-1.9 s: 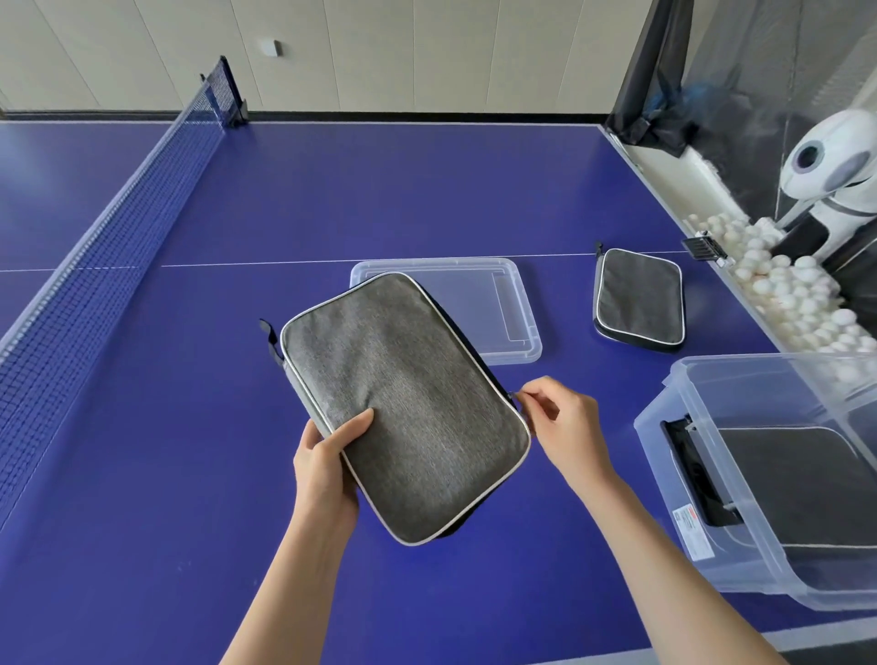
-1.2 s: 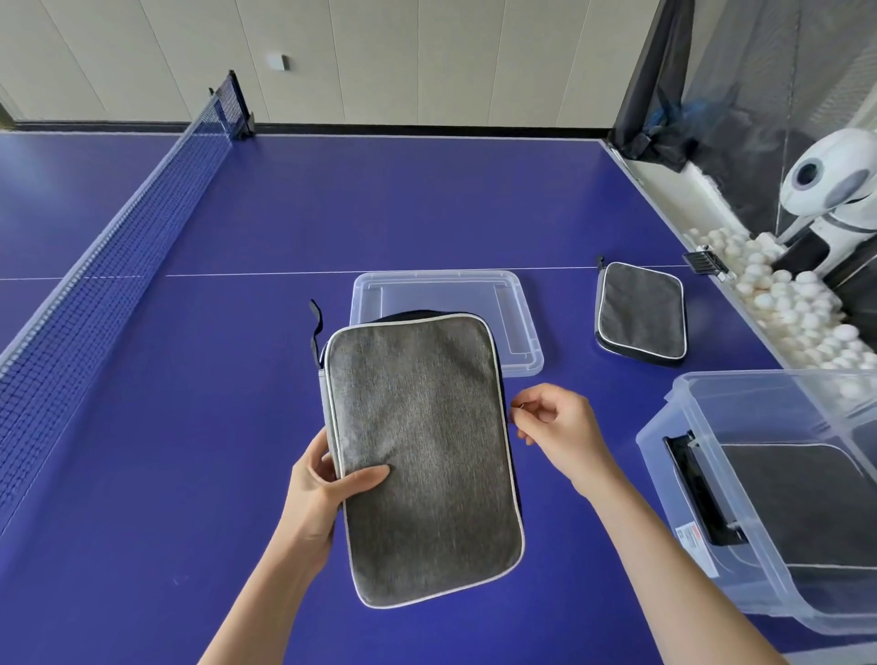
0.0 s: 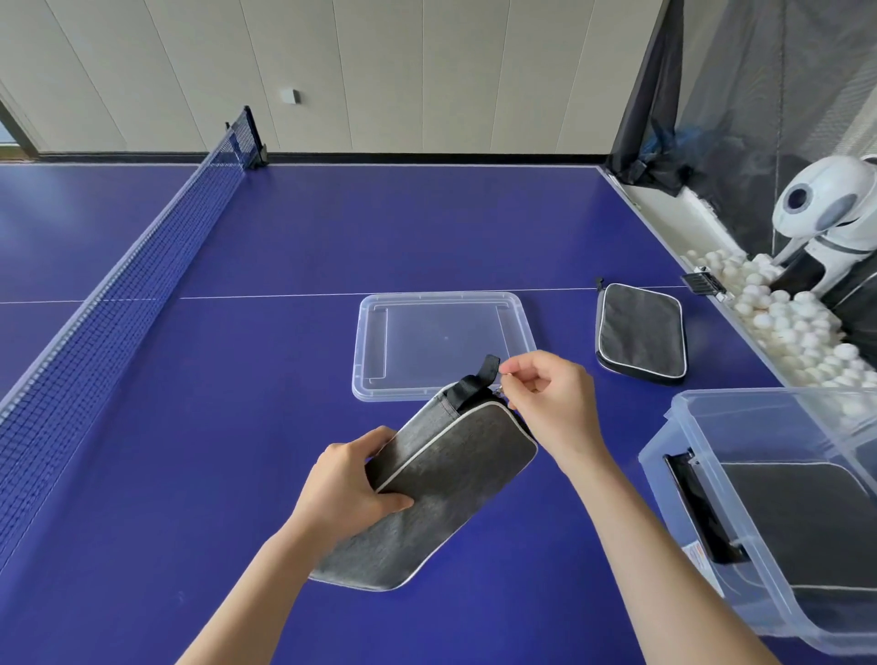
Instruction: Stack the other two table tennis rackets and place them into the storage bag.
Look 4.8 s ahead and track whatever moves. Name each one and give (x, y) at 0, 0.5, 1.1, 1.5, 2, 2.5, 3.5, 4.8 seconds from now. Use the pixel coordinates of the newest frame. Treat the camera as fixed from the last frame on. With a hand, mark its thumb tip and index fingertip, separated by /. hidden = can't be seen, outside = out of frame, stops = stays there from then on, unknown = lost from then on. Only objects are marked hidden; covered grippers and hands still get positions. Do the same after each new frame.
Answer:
gray racket bag with white piping: (428, 487) (426, 481) (429, 506) (410, 497) (443, 505) (555, 520) outside outside
left hand: (409, 504)/(396, 460) (416, 490)/(408, 444) (410, 508)/(399, 468) (382, 496)/(380, 460) (419, 498)/(412, 451) (523, 508)/(512, 447) outside outside/(815, 419)
right hand: (511, 378)/(499, 373) (479, 383)/(468, 379) (508, 389)/(525, 365) (467, 488)/(480, 454) (497, 507)/(517, 471) (615, 530)/(639, 485) outside outside

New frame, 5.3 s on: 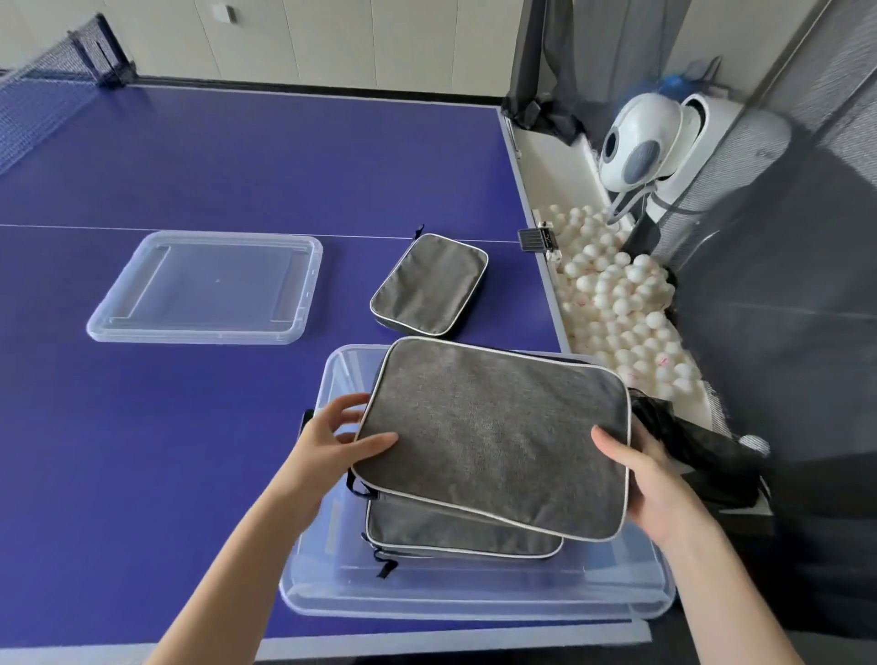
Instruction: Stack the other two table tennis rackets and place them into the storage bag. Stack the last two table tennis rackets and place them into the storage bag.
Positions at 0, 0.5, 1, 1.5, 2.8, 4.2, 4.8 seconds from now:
gray racket bag with white piping: (496, 436) (478, 468) (470, 478) (474, 478) (397, 510) hidden hidden
left hand: (396, 432)/(379, 401) (395, 488)/(376, 453) (402, 505)/(371, 461) (403, 495)/(369, 450) outside outside outside
right hand: (584, 429)/(581, 408) (539, 449)/(555, 434) (514, 480)/(547, 448) (522, 480)/(568, 437) (52, 586)/(48, 507) outside outside

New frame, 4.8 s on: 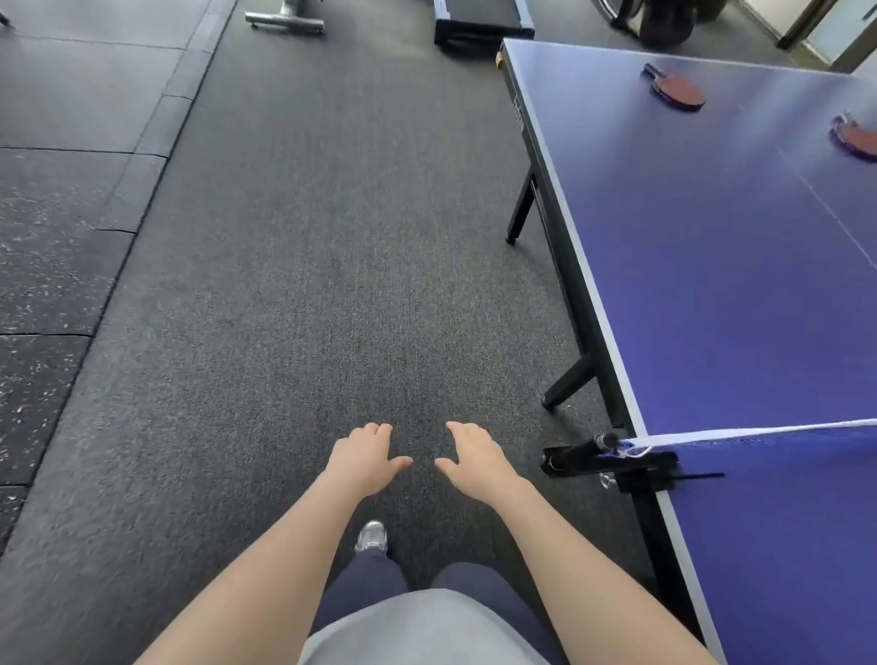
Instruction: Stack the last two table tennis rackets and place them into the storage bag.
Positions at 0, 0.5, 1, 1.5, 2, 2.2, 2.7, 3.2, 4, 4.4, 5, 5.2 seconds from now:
left hand: (409, 446)/(386, 416) (396, 310)/(380, 293) (428, 200)/(414, 191) (416, 117)/(407, 113) (433, 72)/(425, 72) (445, 55)/(437, 55) (450, 27)/(442, 30) outside outside outside/(612, 6) (674, 13)/(687, 23) (690, 24)/(703, 34)
right hand: (434, 448)/(449, 411) (444, 305)/(458, 287) (469, 209)/(481, 201) (453, 123)/(464, 120) (463, 78)/(473, 78) (471, 61)/(480, 61) (475, 31)/(484, 33) (478, 2)/(490, 8) (556, 1)/(568, 9) (604, 13)/(616, 24) (666, 28)/(667, 38) (667, 47)/(659, 56)

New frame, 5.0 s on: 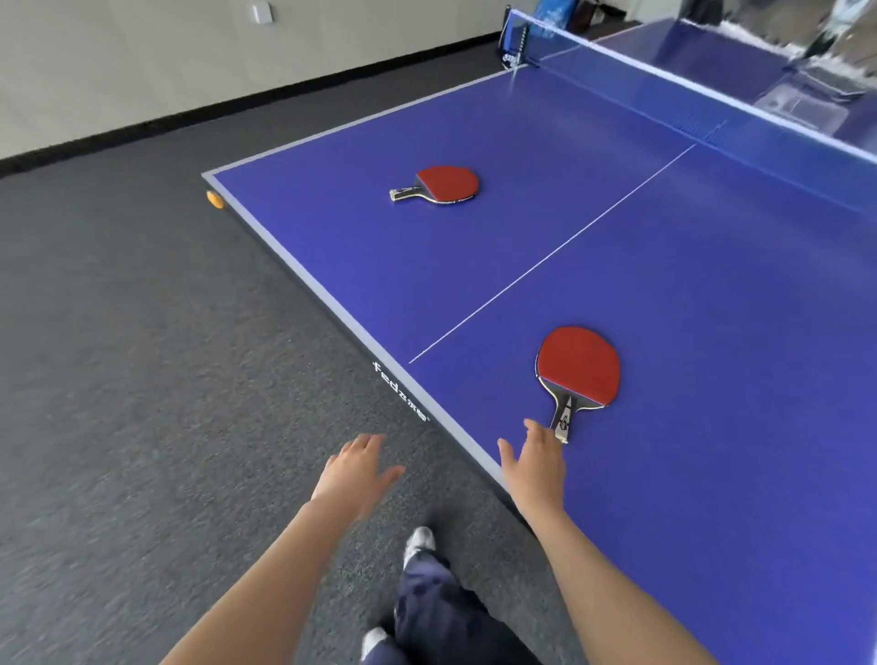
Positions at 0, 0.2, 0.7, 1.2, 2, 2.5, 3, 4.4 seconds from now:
red table tennis racket: (577, 372) (578, 371) (575, 376) (559, 319) (529, 256) (512, 248) (498, 259) (451, 271)
red table tennis racket: (443, 185) (443, 185) (443, 185) (443, 185) (440, 175) (441, 168) (440, 224) hidden
left hand: (405, 454)/(385, 420) (417, 406)/(403, 378) (418, 325)/(406, 308) (400, 245)/(392, 232) (414, 200)/(407, 192) (420, 199)/(410, 198) (416, 264)/(404, 259) (431, 263)/(422, 269)
right hand: (510, 436)/(534, 423) (550, 412)/(581, 416) (548, 403)/(563, 411) (526, 330)/(538, 335) (486, 255)/(489, 262) (471, 246)/(475, 253) (451, 259)/(457, 266) (466, 269)/(477, 286)

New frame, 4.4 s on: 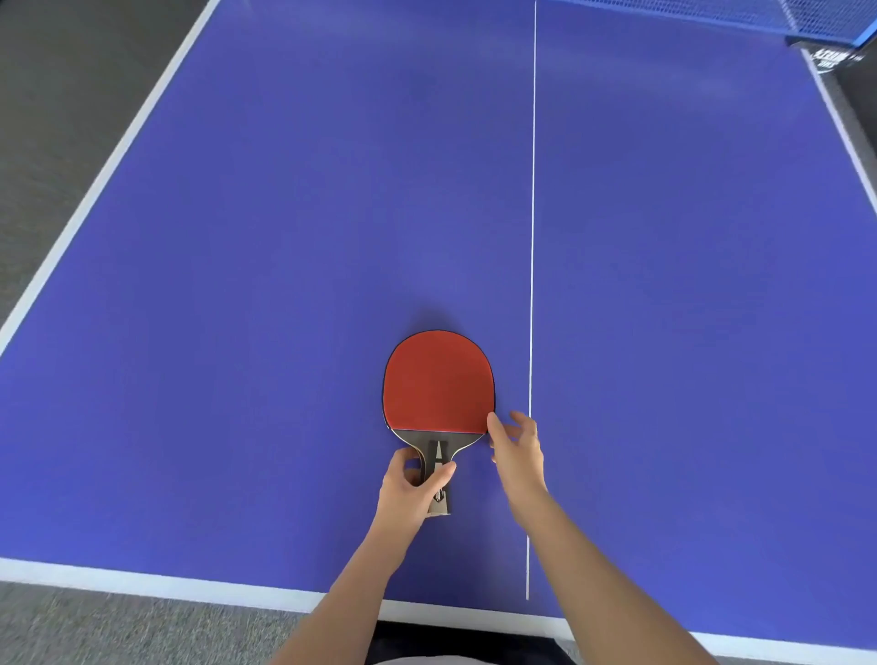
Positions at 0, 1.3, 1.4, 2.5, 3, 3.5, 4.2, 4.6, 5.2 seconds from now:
red table tennis racket: (438, 395) (704, 544) (756, 590) outside outside outside outside outside outside
left hand: (458, 461)/(433, 456) (683, 636)/(651, 592) outside/(709, 648) outside outside outside outside outside outside
right hand: (491, 413)/(504, 412) (724, 594)/(720, 591) (785, 654)/(778, 650) outside outside outside outside outside outside

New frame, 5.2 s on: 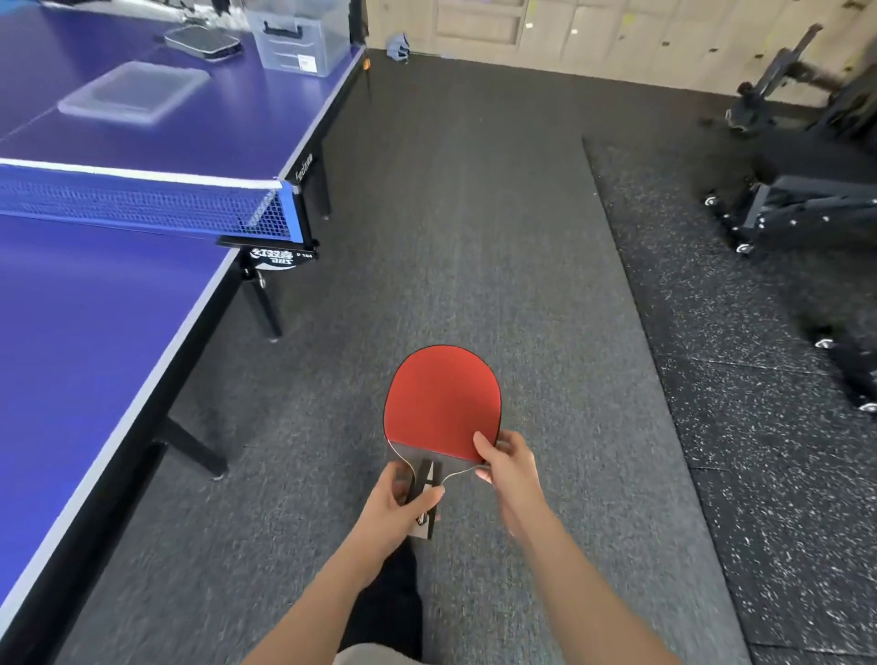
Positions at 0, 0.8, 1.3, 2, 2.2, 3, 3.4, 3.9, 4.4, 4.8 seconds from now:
red table tennis racket: (441, 413) (422, 230) (389, 162) (289, 128) (259, 135) (184, 184) (189, 197) (190, 201) (190, 202) (183, 202)
left hand: (441, 481)/(426, 470) (425, 240)/(416, 240) (405, 165)/(394, 170) (308, 109)/(299, 131) (283, 116)/(276, 133) (220, 156)/(215, 172) (218, 172)/(224, 194) (221, 182)/(215, 193) (221, 184)/(213, 205) (226, 160)/(201, 167)
right hand: (473, 428)/(482, 426) (445, 226)/(450, 230) (410, 155)/(414, 156) (306, 111)/(308, 113) (275, 112)/(277, 113) (195, 150)/(198, 153) (196, 165)/(200, 164) (201, 170)/(204, 170) (221, 158)/(220, 161) (254, 131)/(246, 131)

